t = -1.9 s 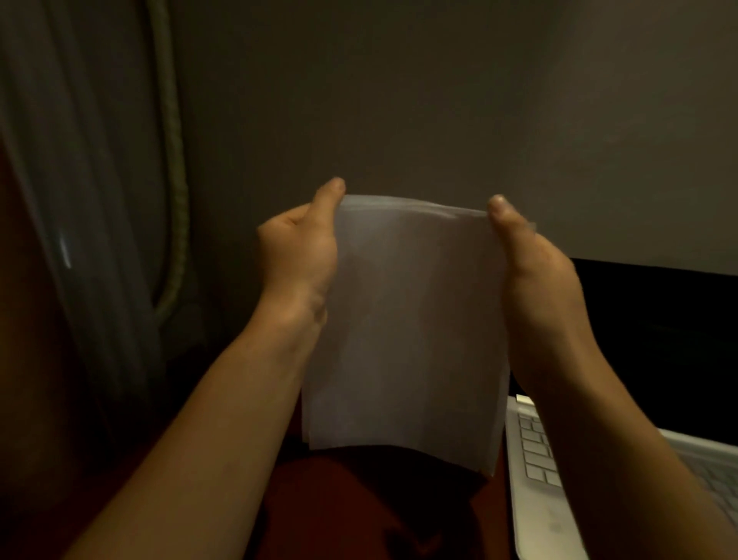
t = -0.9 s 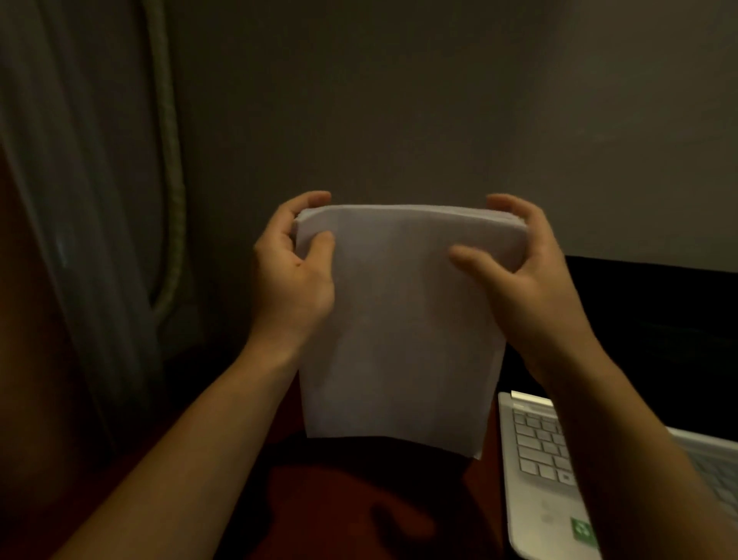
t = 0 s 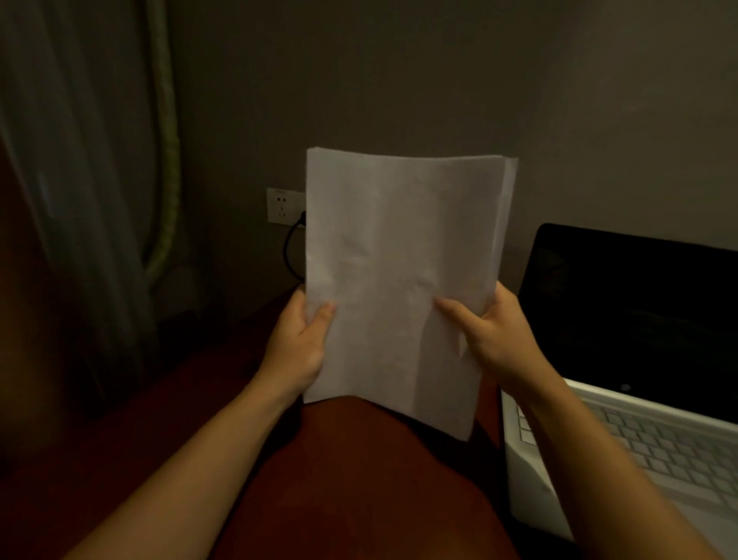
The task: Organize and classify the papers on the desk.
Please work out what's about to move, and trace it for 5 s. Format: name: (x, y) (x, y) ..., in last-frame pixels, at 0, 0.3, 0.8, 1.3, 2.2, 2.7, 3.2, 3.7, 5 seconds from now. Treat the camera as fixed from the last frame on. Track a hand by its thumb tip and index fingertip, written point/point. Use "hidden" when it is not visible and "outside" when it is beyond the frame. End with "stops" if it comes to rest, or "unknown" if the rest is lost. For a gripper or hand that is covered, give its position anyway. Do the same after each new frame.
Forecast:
thick stack of blank white paper: (400, 283) (400, 281) (421, 294) (403, 302) (382, 296) (382, 300) (386, 301) (407, 278) (397, 268)
left hand: (332, 297)/(334, 285) (356, 257)/(289, 205) (352, 171)/(364, 158) (325, 197)/(331, 191) (283, 278)/(282, 271) (273, 285)/(282, 284) (276, 289)/(280, 279) (368, 231)/(371, 149) (329, 276)/(336, 271)
right hand: (439, 295)/(452, 270) (445, 272)/(444, 249) (463, 274)/(458, 264) (469, 296)/(464, 273) (463, 298)/(466, 276) (460, 308)/(460, 290) (454, 309)/(462, 293) (473, 258)/(474, 237) (454, 281)/(457, 264)

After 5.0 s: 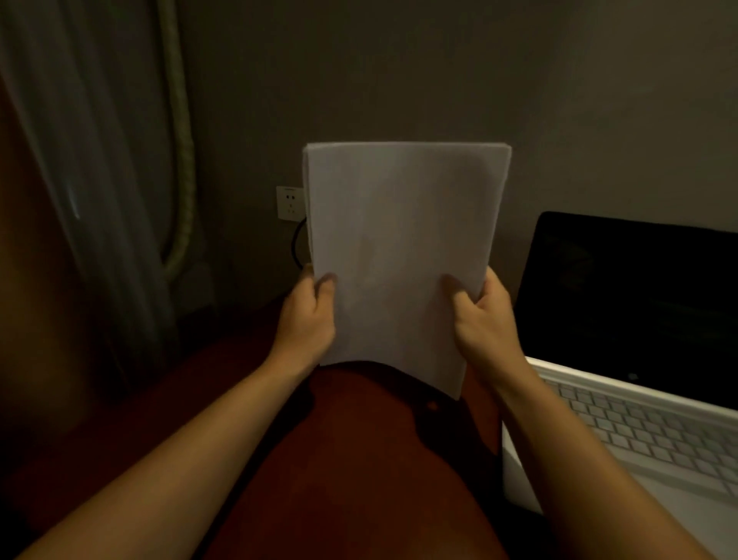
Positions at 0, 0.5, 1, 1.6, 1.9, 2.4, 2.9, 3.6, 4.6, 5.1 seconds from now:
thick stack of blank white paper: (400, 260) (393, 269) (353, 294) (284, 385) (262, 374) (256, 374) (318, 387) stops
left hand: (328, 268)/(336, 263) (317, 270)/(328, 277) (284, 254)/(288, 258) (234, 342)/(239, 325) (214, 337)/(223, 333) (213, 341)/(218, 336) (292, 355)/(292, 339) (728, 503)/(705, 478) outside outside
right hand: (450, 270)/(452, 253) (460, 270)/(454, 267) (430, 294)/(414, 287) (363, 368)/(371, 356) (335, 360)/(339, 363) (316, 358)/(329, 360) (352, 362)/(363, 355) outside outside outside

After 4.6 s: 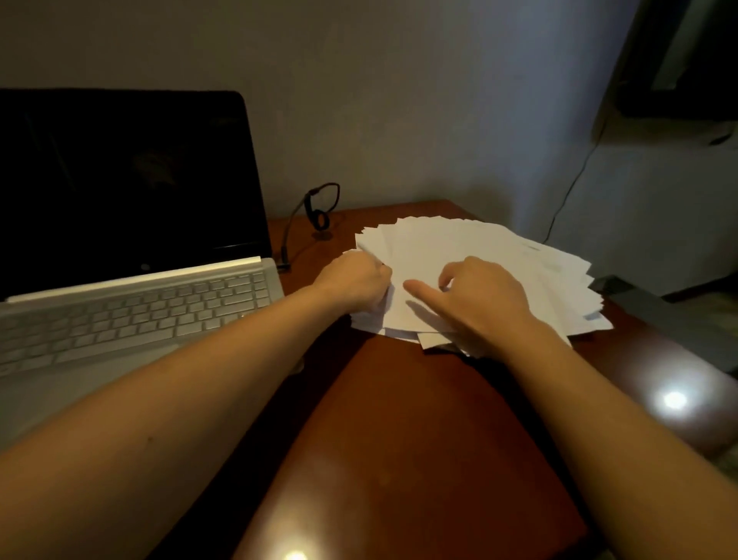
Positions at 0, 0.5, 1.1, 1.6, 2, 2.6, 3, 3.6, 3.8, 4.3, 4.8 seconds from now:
fanned bunch of loose white papers: (473, 277) (473, 275) (460, 266) (250, 364) (88, 377) (60, 423) (53, 423) (81, 432) (81, 432) (81, 432) (92, 437)
thin sheaf of printed pages with red stamp: hidden hidden hidden hidden hidden (65, 348) (45, 345) (55, 339) (58, 325) (60, 327) (101, 323)
left hand: (381, 266)/(376, 288) (418, 246)/(401, 256) (405, 270)/(395, 263) (191, 321)/(181, 300) (14, 357)/(23, 300) outside outside outside outside outside outside
right hand: (406, 278)/(439, 295) (431, 264)/(440, 261) (428, 267)/(428, 269) (221, 350)/(220, 332) (23, 417)/(62, 350) outside/(25, 350) outside (20, 405)/(15, 384) (3, 379)/(49, 360) (38, 370)/(32, 336) (74, 371)/(58, 354)

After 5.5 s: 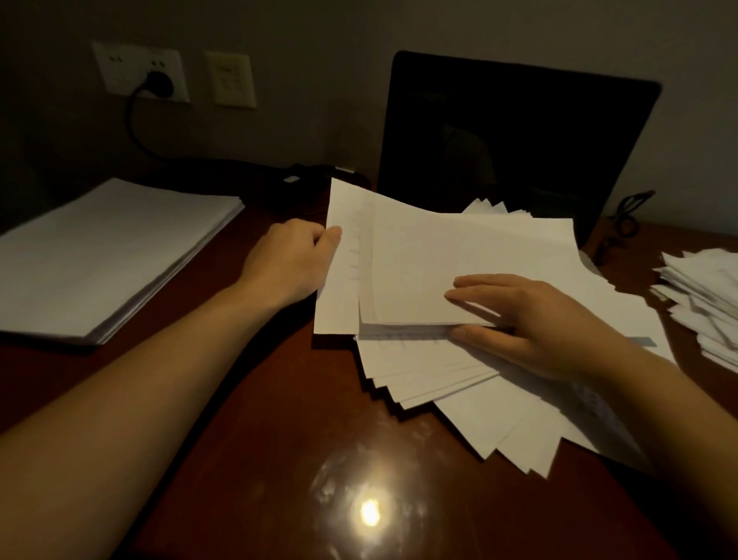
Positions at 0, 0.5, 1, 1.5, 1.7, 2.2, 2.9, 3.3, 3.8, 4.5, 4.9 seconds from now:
thin sheaf of printed pages with red stamp: (479, 275) (490, 270) (515, 272) (510, 270) (501, 270) (487, 272) (496, 270) (491, 203) (471, 194) (469, 231) (459, 254)
left hand: (341, 225)/(329, 265) (377, 236)/(381, 256) (378, 274)/(340, 283) (362, 263)/(345, 282) (342, 240)/(329, 248) (328, 213)/(327, 229) (329, 208)/(355, 219) (379, 221)/(385, 187) (388, 189)/(390, 169) (396, 198)/(414, 167) (386, 267)/(370, 216)
right hand: (458, 324)/(444, 290) (443, 337)/(432, 262) (482, 299)/(453, 268) (480, 305)/(448, 273) (481, 302)/(448, 273) (476, 304)/(442, 276) (441, 333)/(425, 265) (522, 237)/(511, 233) (555, 226)/(557, 186) (572, 221)/(544, 213) (537, 267)/(538, 243)

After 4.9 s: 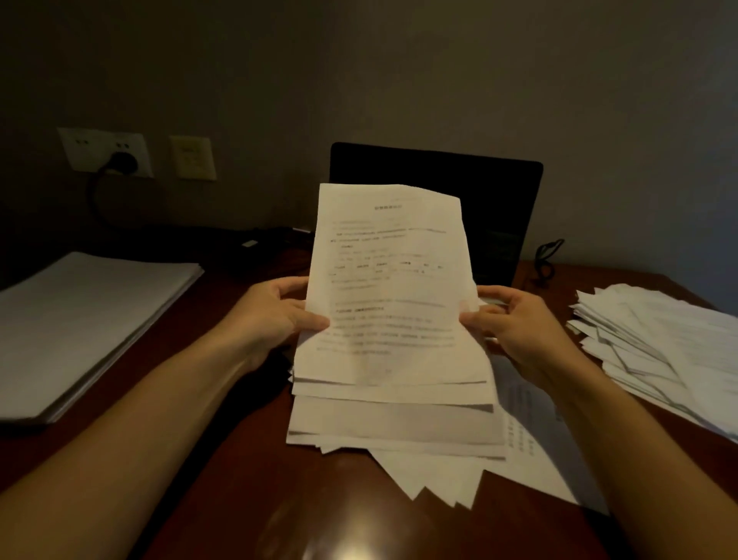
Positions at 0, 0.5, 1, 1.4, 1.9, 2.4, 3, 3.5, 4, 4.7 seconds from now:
fanned bunch of loose white papers: (461, 464) (461, 464) (461, 464) (461, 464) (461, 464) (461, 464) (461, 464) (461, 464) (461, 464) (442, 380)
thin sheaf of printed pages with red stamp: (394, 309) (383, 284) (405, 224) (395, 225) (399, 222) (273, 263) (115, 312) (97, 331) (66, 325) (66, 325)
left hand: (330, 326)/(316, 279) (314, 299)/(303, 254) (333, 223)/(322, 184) (325, 226)/(321, 207) (305, 210)/(306, 202) (154, 229)/(153, 223) outside outside (146, 273)/(161, 275) (354, 352)/(327, 300)
right hand: (460, 317)/(461, 295) (461, 301)/(468, 263) (489, 229)/(511, 187) (474, 230)/(479, 204) (484, 230)/(486, 215) (349, 256)/(349, 248) (159, 305)/(175, 291) (132, 317)/(148, 302) (236, 287)/(233, 289) (380, 354)/(380, 327)

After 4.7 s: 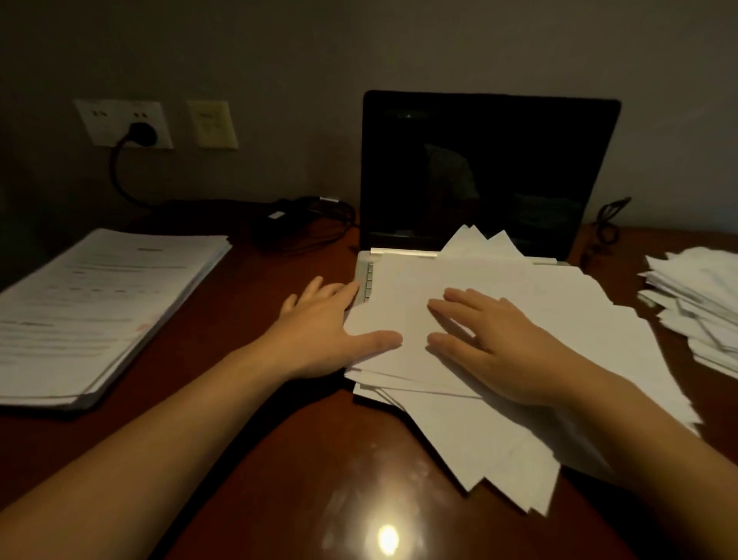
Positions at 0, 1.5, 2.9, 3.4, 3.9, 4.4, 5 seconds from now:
fanned bunch of loose white papers: (507, 364) (500, 386) (500, 386) (476, 387) stops
few white sheets with handwritten marks: (507, 318) (508, 310) (520, 310) (519, 312) (513, 316) (510, 311) (518, 317)
left hand: (399, 331)/(364, 274) (385, 314)/(370, 303) (383, 297)/(402, 311) (372, 312)/(349, 290) (373, 301)/(367, 312) (363, 282)/(363, 298) (344, 308)/(333, 310)
right hand: (431, 334)/(425, 302) (453, 297)/(425, 295) (449, 314)/(422, 300) (463, 317)/(441, 309) (445, 344)/(425, 325) (443, 345)/(423, 304) (445, 343)/(418, 324)

